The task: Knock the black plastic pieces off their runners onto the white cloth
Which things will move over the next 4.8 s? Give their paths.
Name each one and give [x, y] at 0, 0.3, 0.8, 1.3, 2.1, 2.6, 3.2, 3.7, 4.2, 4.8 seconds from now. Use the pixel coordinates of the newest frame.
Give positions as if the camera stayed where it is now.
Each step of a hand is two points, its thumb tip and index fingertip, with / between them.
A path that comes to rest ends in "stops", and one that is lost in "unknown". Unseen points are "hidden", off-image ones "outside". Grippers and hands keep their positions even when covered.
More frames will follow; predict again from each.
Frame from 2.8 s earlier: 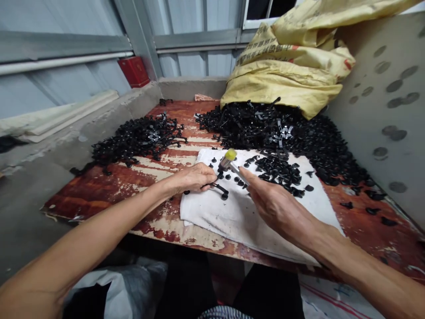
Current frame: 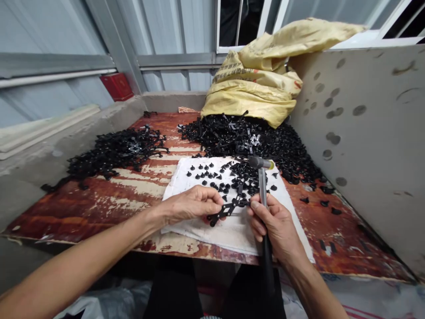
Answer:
small mallet with yellow and black tips: [264, 215] [261, 213] [258, 211] [256, 206] [256, 204] [257, 204] [220, 176] [216, 171] [226, 193] [234, 197]
black plastic runner: [227, 209] [228, 210] [178, 184] [175, 178] [175, 178] [175, 178] [173, 179] [174, 181] [177, 174] [182, 170]
left hand: [229, 210]/[221, 212] [241, 208]/[231, 214] [186, 177]/[181, 181] [181, 174]/[178, 176] [179, 176]/[177, 177] [179, 176]/[177, 178] [179, 178]/[176, 176] [178, 180]/[176, 179] [179, 173]/[176, 177] [186, 168]/[178, 173]
right hand: [249, 200]/[252, 201] [246, 202]/[249, 203] [246, 201]/[245, 201] [244, 202]/[246, 202] [243, 203]/[246, 201] [243, 204]/[246, 201] [215, 182]/[209, 163] [211, 182]/[198, 164] [219, 186]/[219, 171] [229, 190]/[230, 180]

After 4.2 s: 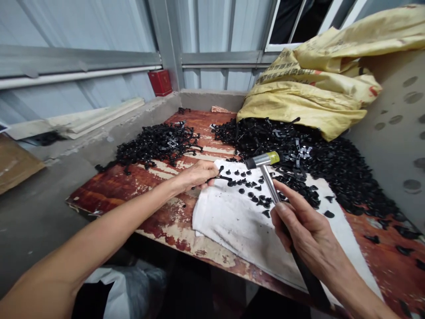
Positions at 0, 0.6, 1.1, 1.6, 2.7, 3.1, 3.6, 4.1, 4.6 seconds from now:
small mallet with yellow and black tips: [282, 211] [286, 216] [287, 217] [287, 216] [287, 216] [286, 216] [283, 217] [250, 176] [268, 184]
black plastic runner: [216, 176] [222, 173] [222, 174] [222, 174] [222, 174] [222, 174] [221, 174] [220, 177] [231, 188]
left hand: [218, 175]/[216, 179] [226, 171]/[217, 175] [226, 172]/[218, 176] [224, 172]/[216, 176] [224, 172]/[216, 177] [225, 172]/[217, 176] [224, 173]/[215, 175] [225, 174]/[214, 177] [234, 184]/[222, 189]
right hand: [276, 203]/[269, 183] [286, 209]/[277, 195] [286, 210]/[278, 194] [287, 210]/[279, 194] [286, 210]/[278, 195] [285, 210]/[278, 195] [278, 210]/[271, 192] [258, 189]/[243, 166] [251, 177]/[252, 181]

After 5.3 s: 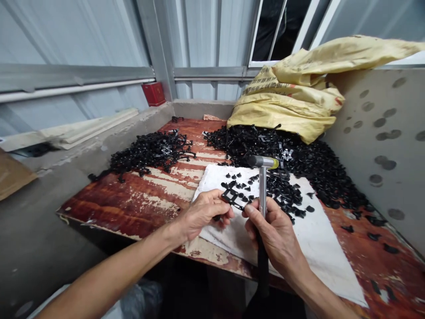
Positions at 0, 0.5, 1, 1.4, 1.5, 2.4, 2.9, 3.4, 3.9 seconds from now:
small mallet with yellow and black tips: [262, 213] [271, 223] [274, 222] [274, 222] [274, 222] [269, 221] [265, 188] [256, 190] [263, 191]
black plastic runner: [232, 197] [217, 192] stops
left hand: [240, 204]/[232, 203] [219, 185]/[217, 191] [221, 184]/[220, 188] [222, 183]/[222, 188] [222, 184]/[222, 188] [222, 184]/[220, 187] [222, 184]/[218, 185] [222, 186]/[219, 187] [221, 185]/[218, 190]
right hand: [243, 203]/[249, 212] [256, 212]/[256, 220] [261, 213]/[261, 219] [261, 214]/[262, 221] [260, 215]/[262, 221] [257, 213]/[255, 219] [262, 200]/[250, 174] [260, 200]/[244, 177] [255, 191]/[249, 190]

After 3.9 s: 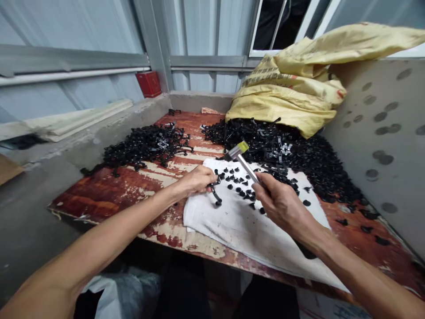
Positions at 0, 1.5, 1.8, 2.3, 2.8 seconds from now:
small mallet with yellow and black tips: [260, 185] [276, 217] stops
left hand: [218, 180]/[215, 185] [224, 182]/[220, 180] stops
right hand: [251, 186]/[246, 185] [265, 205]/[263, 216] [267, 206]/[264, 218] [266, 207]/[264, 218] [267, 208]/[261, 215]

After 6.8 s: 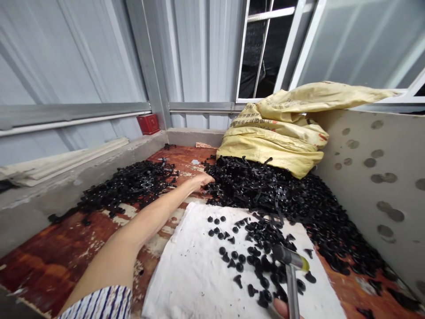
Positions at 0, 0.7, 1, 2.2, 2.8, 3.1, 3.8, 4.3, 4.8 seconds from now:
black plastic runner: hidden [207, 191] [217, 226] outside outside outside [207, 249] stops
left hand: [217, 178]/[215, 178] [210, 189]/[206, 190] [228, 229]/[218, 226] outside outside outside [220, 247]/[210, 246] stops

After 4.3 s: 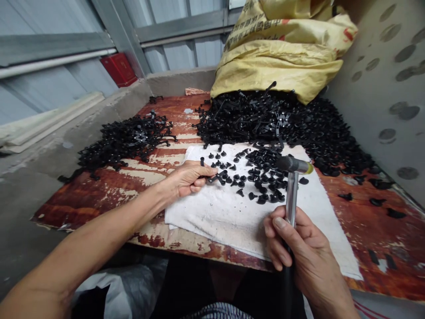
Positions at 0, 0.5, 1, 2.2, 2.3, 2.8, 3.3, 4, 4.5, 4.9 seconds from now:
small mallet with yellow and black tips: [290, 222] [291, 222] [272, 217] [267, 183] [266, 184] [271, 188] [253, 180] [250, 205] [242, 205] [249, 205]
black plastic runner: [209, 175] [209, 176] [211, 175] [211, 176] [211, 175] [213, 177] [214, 178] [215, 202] [196, 186] [196, 174]
left hand: [220, 173]/[211, 172] [218, 172]/[214, 173] [217, 171]/[213, 172] [217, 172]/[212, 172] [217, 172]/[212, 172] [220, 171]/[218, 173] [221, 172]/[220, 176] [215, 197]/[214, 196] [207, 181]/[201, 196] [204, 164]/[199, 174]
right hand: [273, 216]/[273, 218] [274, 215]/[273, 218] [266, 214]/[254, 203] [272, 200]/[254, 160] [272, 201]/[255, 160] [274, 201]/[255, 162] [272, 202]/[247, 168] [233, 195]/[238, 206] [230, 196]/[232, 204] [239, 196]/[237, 197]

